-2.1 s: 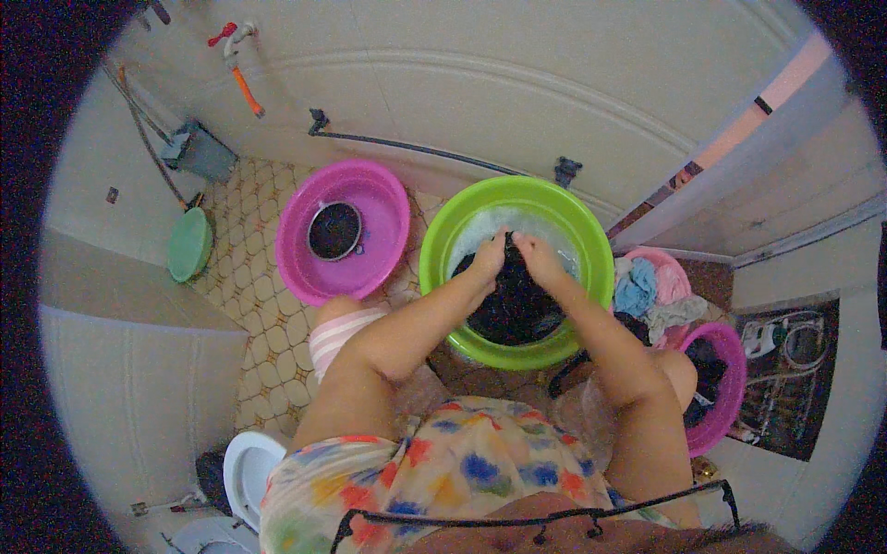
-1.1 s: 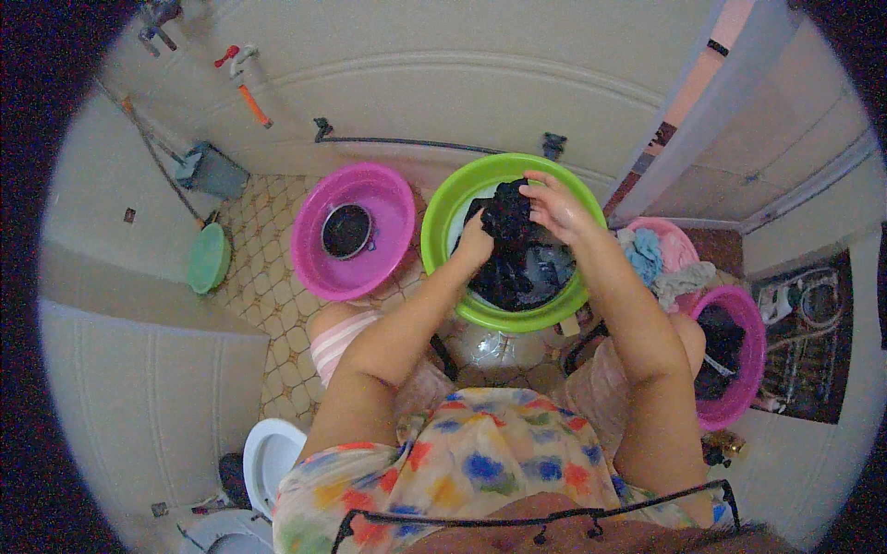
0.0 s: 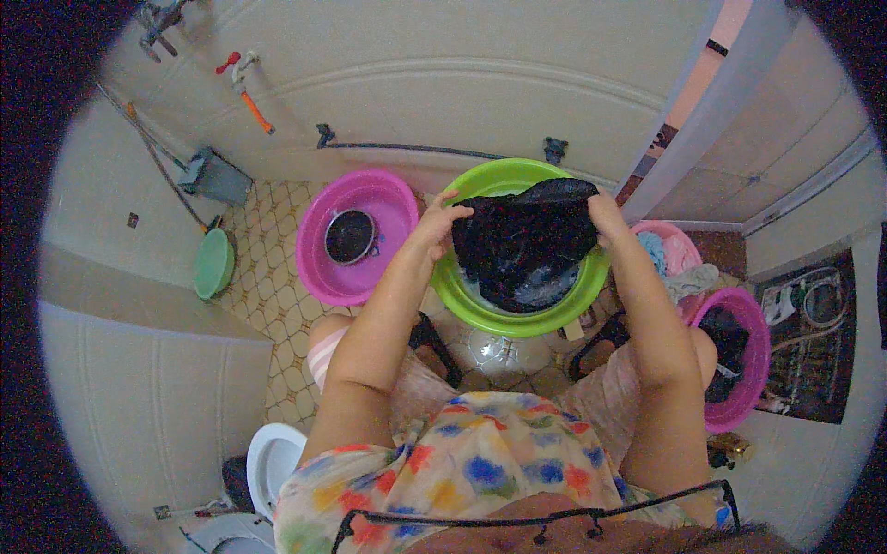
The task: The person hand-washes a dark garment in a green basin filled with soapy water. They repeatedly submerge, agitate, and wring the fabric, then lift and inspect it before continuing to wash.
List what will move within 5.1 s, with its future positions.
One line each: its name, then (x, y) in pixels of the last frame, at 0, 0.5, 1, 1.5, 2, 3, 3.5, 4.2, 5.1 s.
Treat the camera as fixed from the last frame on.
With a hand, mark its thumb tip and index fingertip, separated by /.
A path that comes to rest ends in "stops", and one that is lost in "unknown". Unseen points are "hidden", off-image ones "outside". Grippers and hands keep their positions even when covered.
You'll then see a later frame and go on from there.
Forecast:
black garment: (524, 242) (503, 244) (540, 238) (536, 242) (515, 241) (528, 288) (519, 287) (528, 276) (525, 281)
left hand: (470, 209)/(470, 194) (484, 200)/(484, 168) (520, 252)/(516, 221) (498, 210)/(504, 203) (489, 188)/(516, 192) (522, 245)/(517, 233) (511, 205)/(524, 209) (502, 214)/(506, 216) (517, 205)/(530, 212)
right hand: (581, 195)/(574, 197) (519, 240)/(523, 219) (561, 179)/(549, 179) (579, 202)/(586, 182) (537, 226)/(528, 216) (529, 241)/(538, 220) (502, 233)/(511, 218) (524, 237)/(541, 222) (512, 224)/(519, 226)

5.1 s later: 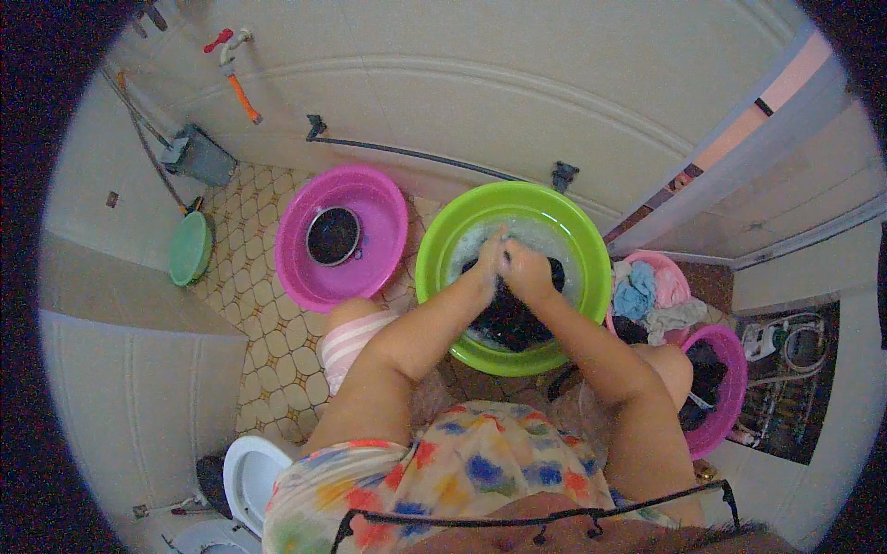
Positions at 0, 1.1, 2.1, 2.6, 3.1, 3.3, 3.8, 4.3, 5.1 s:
black garment: (510, 313) (508, 310) (500, 265) (501, 271) (520, 256) (513, 262) (520, 265) (499, 278) (524, 289)
left hand: (508, 229)/(520, 236) (510, 223)/(519, 233) (453, 190)/(472, 189) (480, 260)/(484, 236) (480, 244)/(480, 229) (461, 224)/(473, 210) (501, 266)/(496, 247) (473, 255)/(498, 230) (512, 267)/(512, 255)
right hand: (502, 254)/(509, 255) (495, 258)/(505, 255) (528, 261)/(537, 263) (514, 272)/(525, 271) (565, 209)/(567, 210) (558, 228)/(564, 218) (495, 318)/(488, 312) (530, 274)/(525, 249) (532, 258)/(525, 241)

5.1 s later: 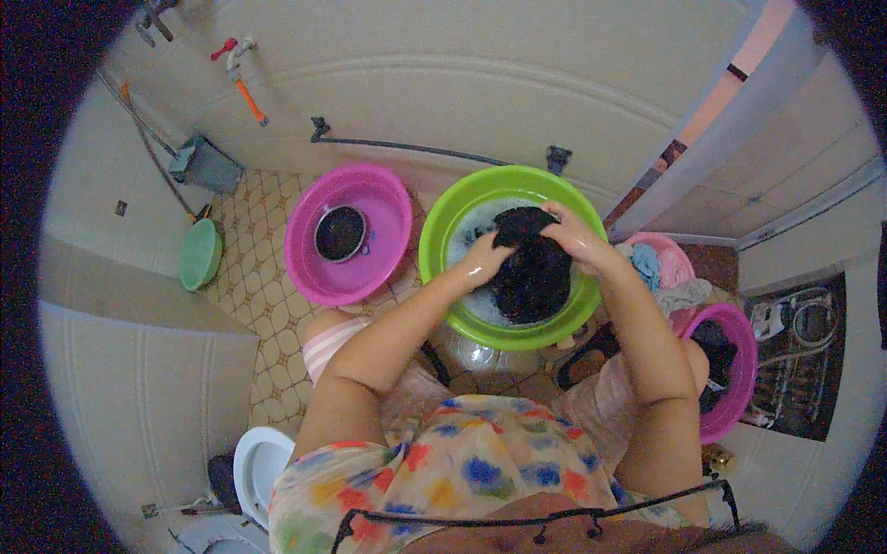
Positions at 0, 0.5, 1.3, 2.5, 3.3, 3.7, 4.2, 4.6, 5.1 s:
black garment: (529, 269) (502, 249) (523, 293) (525, 292) (517, 293) (510, 294) (518, 286) (502, 264) (531, 263)
left hand: (517, 247)/(517, 238) (448, 191)/(473, 190) (510, 245)/(510, 231) (505, 238)/(511, 248) (511, 251)/(506, 226) (500, 209)/(514, 213) (508, 222)/(522, 225) (471, 197)/(487, 196) (522, 247)/(518, 219)
right hand: (536, 237)/(528, 222) (536, 256)/(532, 245) (525, 250)/(534, 227) (523, 263)/(518, 261) (530, 254)/(535, 229) (499, 244)/(508, 232) (520, 219)/(529, 225) (517, 262)/(519, 256) (560, 206)/(554, 201)

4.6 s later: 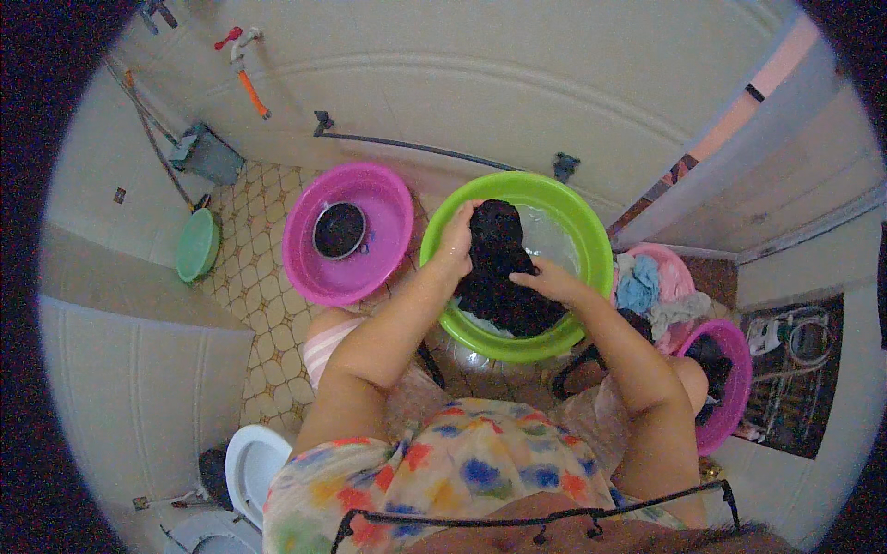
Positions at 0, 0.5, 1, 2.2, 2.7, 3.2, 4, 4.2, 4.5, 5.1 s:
black garment: (502, 274) (531, 275) (524, 265) (521, 276) (513, 296) (507, 291) (513, 279) (515, 284) (508, 290) (524, 288)
left hand: (472, 206)/(489, 205) (523, 259)/(519, 230) (478, 219)/(478, 207) (497, 238)/(506, 245) (507, 256)/(510, 236) (503, 220)/(506, 217) (499, 240)/(503, 226) (497, 240)/(508, 228) (504, 220)/(513, 216) (512, 225)/(524, 240)
right hand: (517, 273)/(519, 265) (562, 219)/(557, 213) (565, 227)/(576, 206) (559, 230)/(552, 229) (518, 263)/(533, 239) (504, 244)/(517, 235) (528, 249)/(545, 238) (529, 260)/(543, 249) (512, 242)/(521, 237) (531, 234)/(523, 243)

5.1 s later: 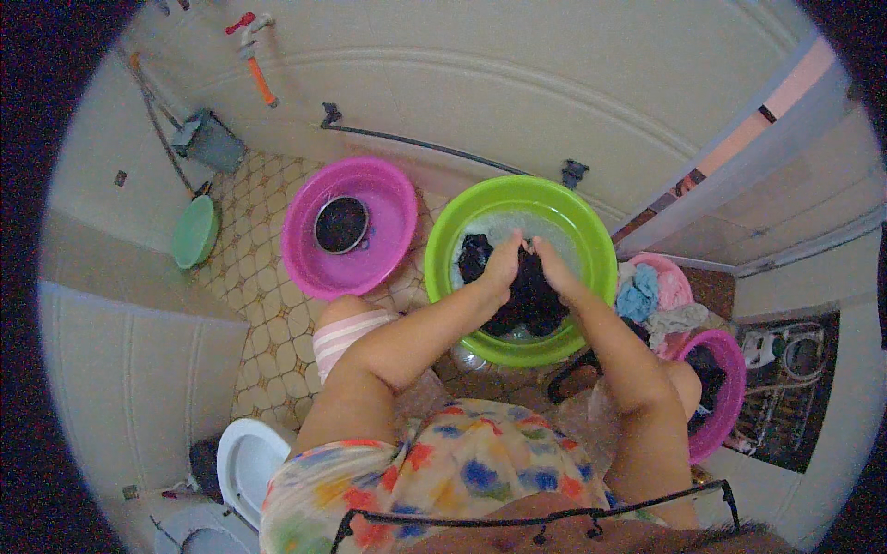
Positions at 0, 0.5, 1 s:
left hand: (517, 233)/(529, 248) (541, 236)/(541, 265) (504, 230)/(520, 238)
right hand: (535, 242)/(526, 250) (536, 268)/(529, 280) (543, 258)/(533, 267)

